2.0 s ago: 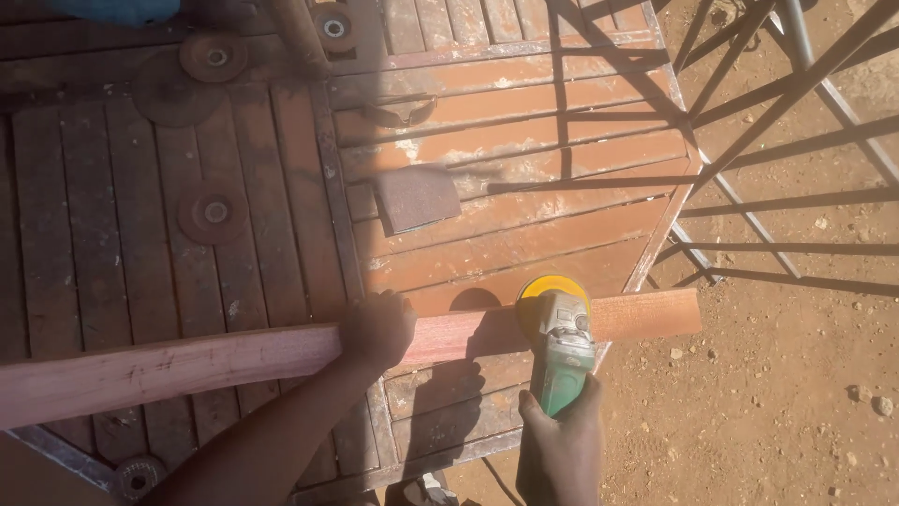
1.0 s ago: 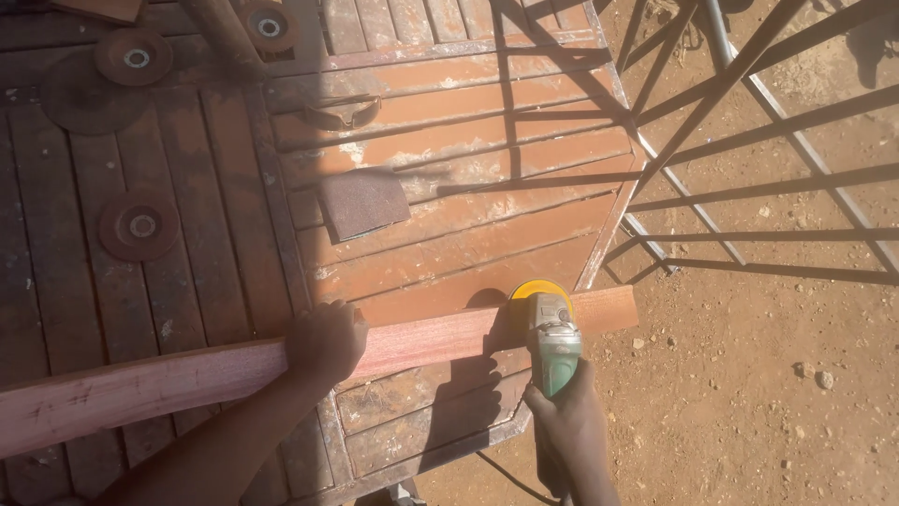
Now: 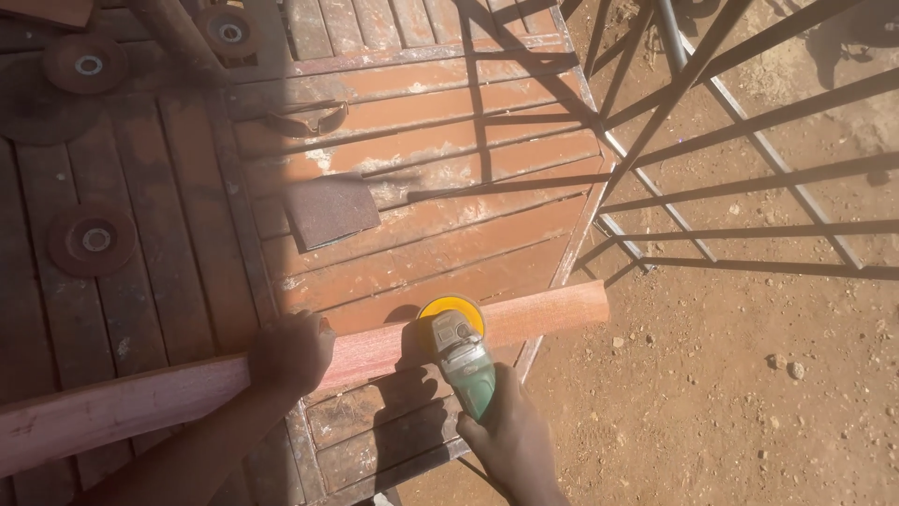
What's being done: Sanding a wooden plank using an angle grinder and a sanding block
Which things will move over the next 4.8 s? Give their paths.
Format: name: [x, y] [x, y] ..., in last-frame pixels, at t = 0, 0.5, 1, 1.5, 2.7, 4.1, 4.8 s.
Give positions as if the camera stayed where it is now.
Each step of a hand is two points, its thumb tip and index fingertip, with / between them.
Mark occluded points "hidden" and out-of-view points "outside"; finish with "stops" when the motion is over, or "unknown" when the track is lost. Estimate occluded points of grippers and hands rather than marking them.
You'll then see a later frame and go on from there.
green angle grinder with yellow disc: [468, 368] [635, 346] [490, 371] [498, 370] [601, 366] [612, 350] [656, 390]
long pinkish wooden plank: [218, 384] [223, 381] [222, 382] [222, 380] [212, 387] [224, 383] [318, 361]
left hand: [314, 333]/[308, 345] [316, 334]/[309, 347] [313, 333]/[308, 347] [320, 332]/[309, 343] [311, 329]/[307, 348] [312, 329]/[306, 346] [491, 312]/[467, 313]
right hand: [469, 415]/[495, 381] [597, 372]/[636, 371] [481, 423]/[510, 388] [483, 418]/[514, 395] [568, 395]/[607, 391] [589, 383]/[621, 370] [632, 416]/[653, 404]

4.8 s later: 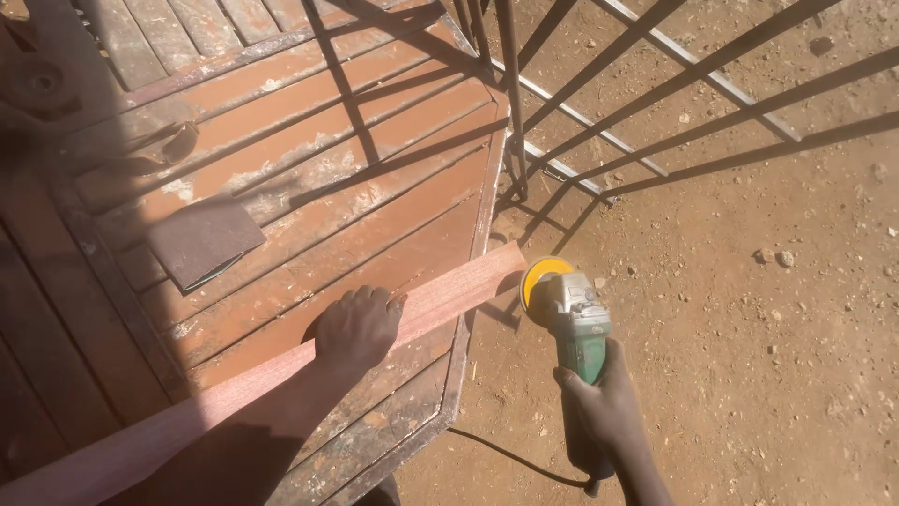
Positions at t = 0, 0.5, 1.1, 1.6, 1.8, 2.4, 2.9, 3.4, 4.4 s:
green angle grinder with yellow disc: [582, 337] [591, 320] [520, 333] [553, 308] [491, 346] [527, 333] [599, 331] [489, 367] [586, 406]
long pinkish wooden plank: [211, 410] [230, 394] [248, 390] [243, 394] [247, 390] [245, 394] [242, 391] [251, 388] [176, 430]
left hand: [401, 303]/[379, 311] [404, 311]/[385, 320] [391, 307]/[384, 316] [390, 307]/[383, 318] [383, 299]/[378, 313] [384, 299]/[377, 311] [386, 298]/[378, 308] [369, 287]/[369, 299] [371, 285]/[364, 299]
right hand: [559, 373]/[585, 352] [572, 354]/[596, 340] [521, 378]/[542, 339] [536, 346]/[564, 327] [501, 388]/[519, 341] [516, 375]/[545, 346] [570, 356]/[596, 354] [495, 415]/[514, 366] [554, 438]/[574, 432]

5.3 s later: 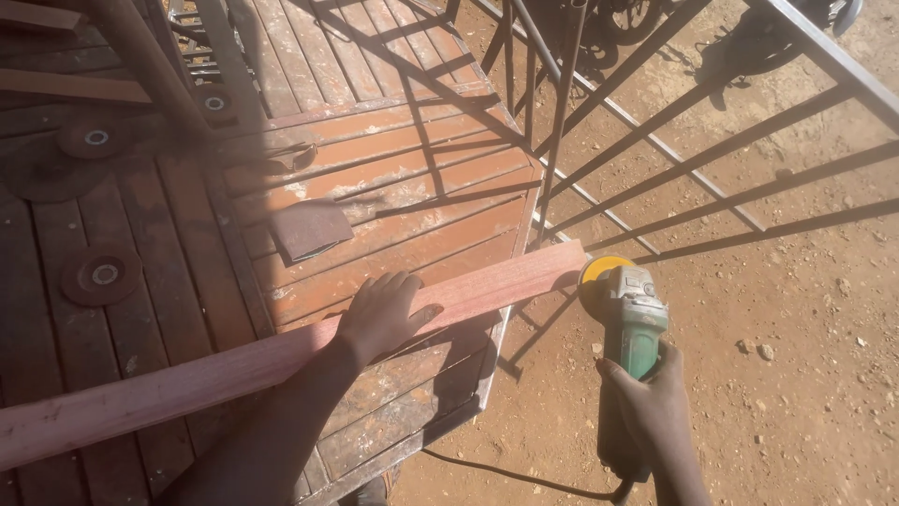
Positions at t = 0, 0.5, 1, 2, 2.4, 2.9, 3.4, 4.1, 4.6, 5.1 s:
green angle grinder with yellow disc: [635, 330] [458, 344] [577, 312] [613, 307] [406, 340] [545, 278] [372, 329] [467, 302] [207, 382] [295, 332]
long pinkish wooden plank: [267, 361] [252, 366] [257, 365] [264, 361] [262, 360] [261, 360] [262, 356] [247, 361] [159, 393] [146, 406]
left hand: [435, 310]/[416, 297] [275, 395]/[258, 347] [275, 394]/[263, 346] [271, 388]/[256, 343] [269, 386]/[255, 344] [271, 387]/[256, 344] [264, 388]/[255, 345] [263, 391]/[245, 341] outside outside
right hand: [600, 364]/[644, 347] [448, 397]/[479, 359] [552, 350]/[590, 335] [581, 339]/[617, 339] [405, 394]/[433, 351] [521, 323]/[557, 307] [387, 383]/[405, 326] [442, 344]/[478, 325] [226, 434]/[239, 386] [299, 403]/[309, 378]

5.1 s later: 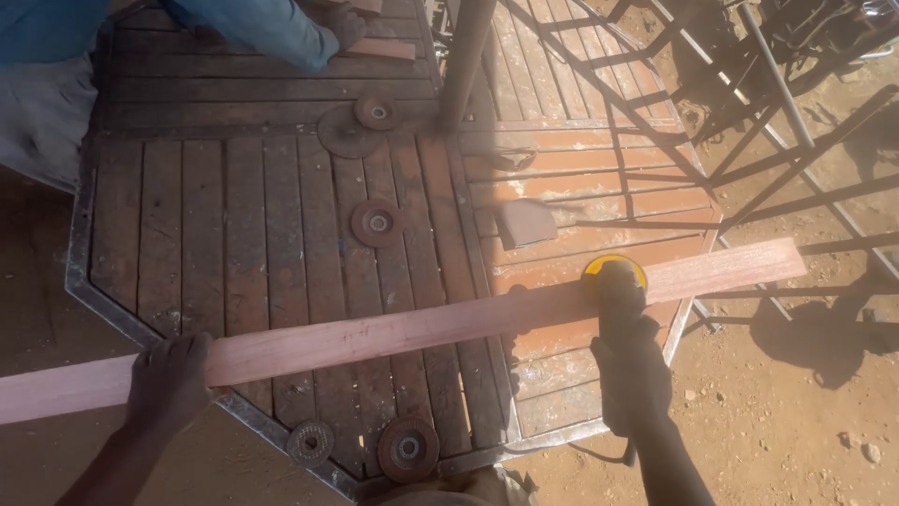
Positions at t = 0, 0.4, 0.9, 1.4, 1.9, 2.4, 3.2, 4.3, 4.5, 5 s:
green angle grinder with yellow disc: [620, 309] [464, 328] [577, 315] [484, 323] [481, 325] [429, 332] [455, 335] [487, 354] [450, 377] [550, 337]
long pinkish wooden plank: [393, 333] [376, 339] [393, 339] [397, 337] [397, 335] [371, 345] [392, 338] [401, 337] [386, 340] [398, 334]
left hand: [218, 394]/[205, 347] [239, 396]/[207, 348] [314, 392]/[288, 349] [313, 390]/[290, 349] [314, 391]/[291, 350] [302, 385]/[291, 352] [314, 390]/[292, 350] stops
right hand: [619, 364]/[623, 347] [470, 362]/[484, 346] [567, 346]/[596, 334] [481, 362]/[496, 334] [476, 365]/[491, 342] [432, 371]/[449, 332] [452, 377]/[470, 347] [476, 394]/[500, 369] [456, 422]/[470, 387] [536, 375]/[547, 357]

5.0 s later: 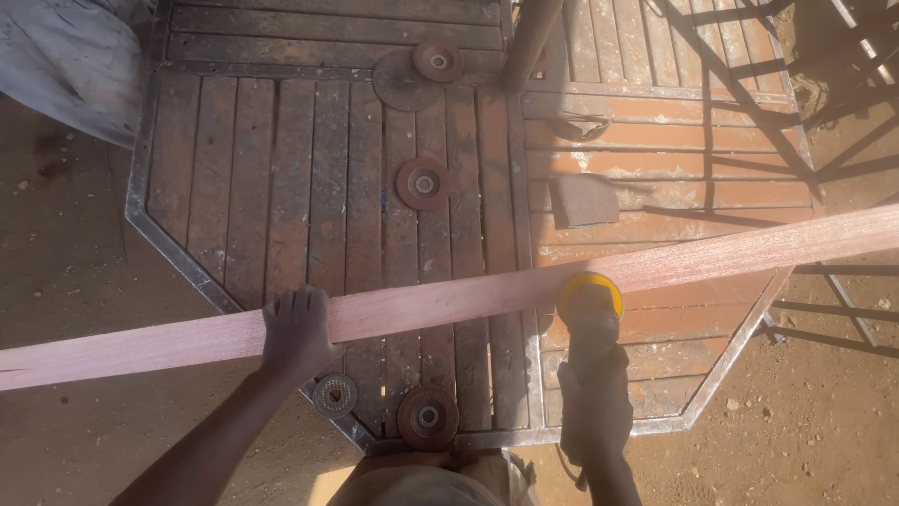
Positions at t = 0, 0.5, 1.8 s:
green angle grinder with yellow disc: [591, 336] [469, 318] [349, 343]
long pinkish wooden plank: [428, 304] [412, 305] [378, 312]
left hand: [342, 350]/[322, 306] [343, 350]/[322, 304] [197, 365]/[178, 325]
right hand: [569, 375]/[585, 357] [473, 372]/[493, 335] [312, 390]/[356, 375]

